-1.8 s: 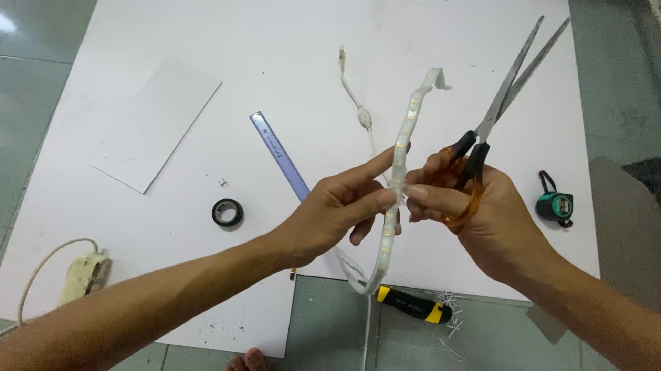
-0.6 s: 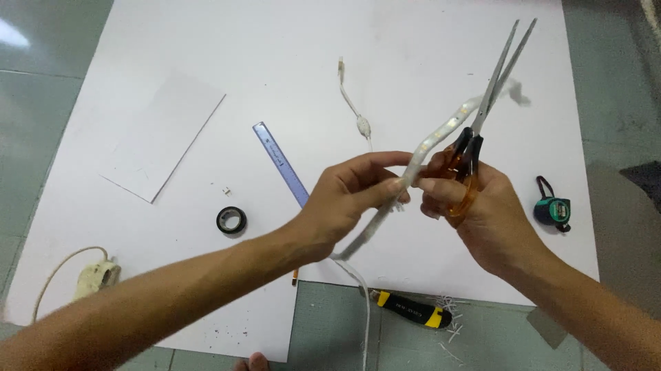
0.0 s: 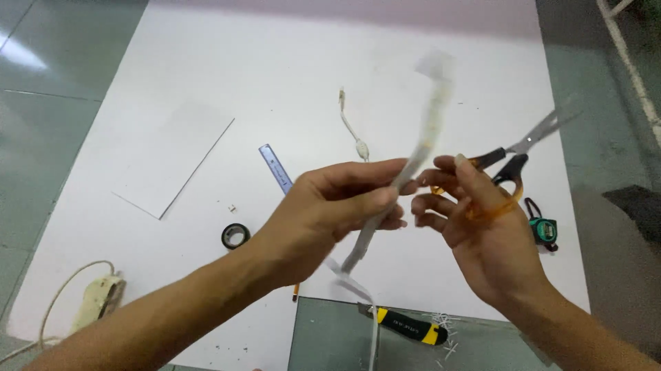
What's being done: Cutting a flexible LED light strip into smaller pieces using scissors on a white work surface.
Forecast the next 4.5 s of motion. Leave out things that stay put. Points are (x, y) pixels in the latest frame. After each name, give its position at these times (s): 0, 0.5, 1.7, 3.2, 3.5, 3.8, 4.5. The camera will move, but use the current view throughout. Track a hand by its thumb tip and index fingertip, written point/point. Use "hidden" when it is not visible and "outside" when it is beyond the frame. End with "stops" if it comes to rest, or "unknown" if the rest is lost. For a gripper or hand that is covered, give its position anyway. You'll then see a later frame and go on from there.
white flexible LED strip: (390, 194) (423, 213) (403, 220) (426, 220) (408, 223) (391, 202) (387, 206)
scissors with orange and black handles: (519, 148) (513, 154) (481, 173) (444, 166) (426, 169) (455, 193) (426, 225)
left hand: (390, 196)/(409, 169) (427, 241)/(404, 204) (393, 228)/(394, 210) (402, 194)/(419, 173) (400, 192)/(405, 201) (375, 181)/(372, 185) (366, 182)/(365, 187)
right hand: (461, 164)/(433, 167) (432, 179)/(430, 177) (407, 193)/(427, 208) (426, 201)/(405, 213) (405, 203)/(390, 214) (424, 236)/(442, 241) (411, 263)/(468, 256)

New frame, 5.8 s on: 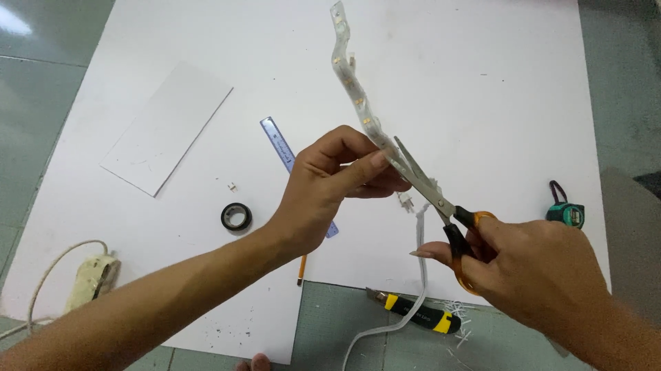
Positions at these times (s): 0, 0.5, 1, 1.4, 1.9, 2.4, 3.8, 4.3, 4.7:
white flexible LED strip: (418, 180) (423, 180) (422, 180) (416, 178) (407, 179) (405, 182) (411, 185) (389, 201) (398, 193)
scissors with orange and black handles: (443, 206) (447, 207) (449, 205) (452, 203) (466, 200) (446, 211) (450, 213) (478, 193) (471, 200)
left hand: (383, 157)/(378, 166) (387, 158)/(378, 168) (386, 161)/(389, 171) (386, 160)/(388, 168) (369, 144)/(378, 150) (363, 137)/(370, 144) (369, 138)/(377, 145) (361, 119)/(370, 136) (340, 100)/(362, 135)
right hand: (427, 254)/(498, 256) (429, 248)/(498, 258) (441, 248)/(514, 252) (443, 240)/(514, 249) (444, 242)/(498, 253) (436, 253)/(492, 238) (435, 244)/(499, 250) (424, 236)/(402, 214) (418, 247)/(422, 247)

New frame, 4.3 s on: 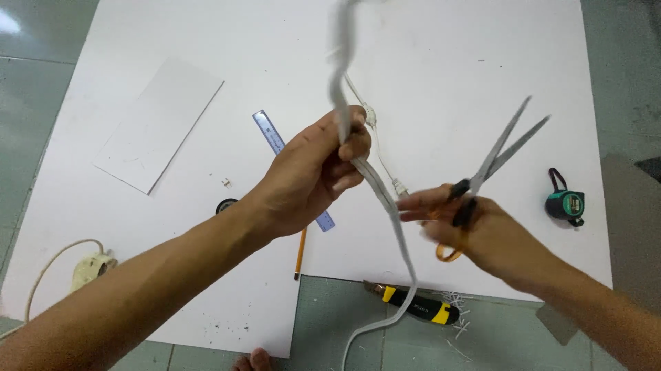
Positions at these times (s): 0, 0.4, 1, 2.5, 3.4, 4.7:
white flexible LED strip: (382, 194) (392, 186) (428, 178) (414, 173) (414, 166) (422, 177)
scissors with orange and black handles: (475, 183) (467, 191) (524, 160) (452, 208) (452, 205) (460, 205)
left hand: (350, 110)/(360, 127) (329, 91)/(352, 127) (358, 127)/(389, 129) (398, 145)/(404, 154) (399, 151)/(386, 157) (406, 176)/(405, 182)
right hand: (420, 229)/(398, 207) (413, 240)/(418, 240) (478, 222)/(474, 230) (431, 254)/(480, 252) (436, 247)/(488, 244) (452, 237)/(491, 236)

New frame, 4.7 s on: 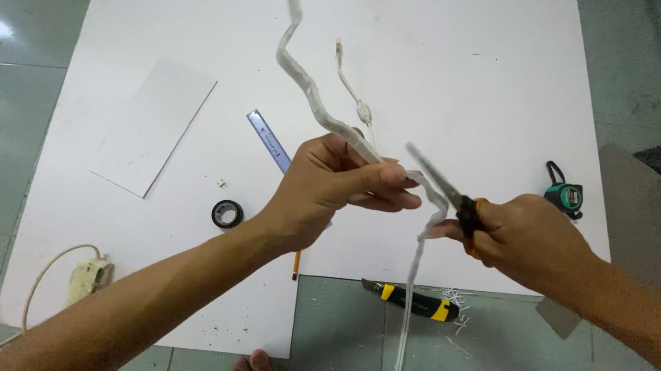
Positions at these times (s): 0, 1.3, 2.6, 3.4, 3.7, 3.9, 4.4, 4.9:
white flexible LED strip: (415, 176) (408, 172) (413, 172) (411, 174) (418, 175) (428, 178) (416, 197) (398, 196)
scissors with orange and black handles: (458, 202) (457, 200) (463, 200) (478, 196) (506, 178) (499, 157) (463, 148) (435, 213)
left hand: (399, 176)/(398, 182) (383, 145)/(363, 173) (390, 145)/(365, 172) (380, 134)/(354, 166) (369, 118)/(362, 148) (364, 104)/(375, 131) (405, 157)/(388, 172) (382, 132)/(365, 152)
right hand: (449, 235)/(489, 233) (450, 252)/(518, 234) (488, 236)/(516, 222) (452, 230)/(496, 259) (437, 210)/(427, 191) (421, 199)/(418, 198) (425, 178)/(393, 192) (414, 258)/(461, 255)

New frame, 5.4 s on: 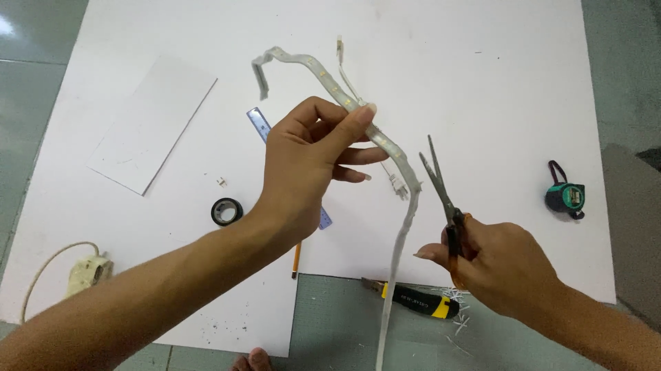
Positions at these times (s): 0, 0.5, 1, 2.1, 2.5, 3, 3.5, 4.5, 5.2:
white flexible LED strip: (411, 181) (408, 181) (411, 182) (412, 187) (412, 189) (409, 194) (409, 198) (418, 201) (401, 210)
scissors with orange and black handles: (449, 210) (438, 216) (453, 209) (445, 218) (441, 217) (438, 218) (436, 219) (452, 210) (439, 225)
left hand: (367, 112)/(343, 135) (366, 110)/(339, 133) (367, 113)/(341, 135) (385, 126)/(356, 147) (387, 131)/(360, 152) (384, 133)/(356, 155) (383, 140)/(360, 159) (377, 143)/(360, 162) (389, 158)/(381, 169)
right hand: (424, 251)/(456, 254) (419, 261)/(461, 257) (432, 243)/(458, 263) (431, 261)/(464, 252) (423, 260)/(473, 260) (427, 265)/(465, 258) (425, 268)/(465, 262) (427, 237)/(461, 278) (415, 266)/(465, 276)

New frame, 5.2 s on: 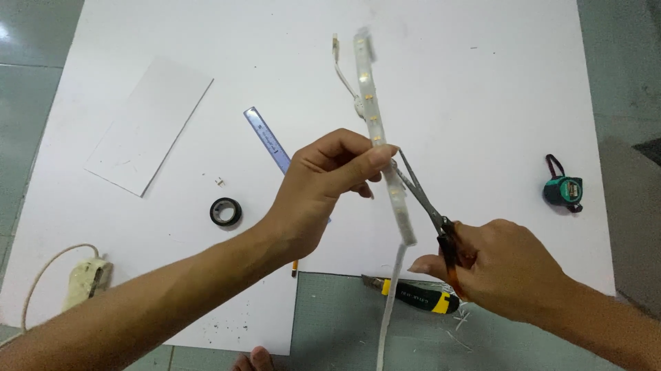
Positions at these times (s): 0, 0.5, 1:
white flexible LED strip: (399, 206) (385, 211) (357, 205)
left hand: (386, 155)/(377, 166) (379, 150)/(392, 143) (371, 144)/(395, 151)
right hand: (414, 263)/(464, 272) (420, 257)/(446, 261) (419, 253)/(427, 264)

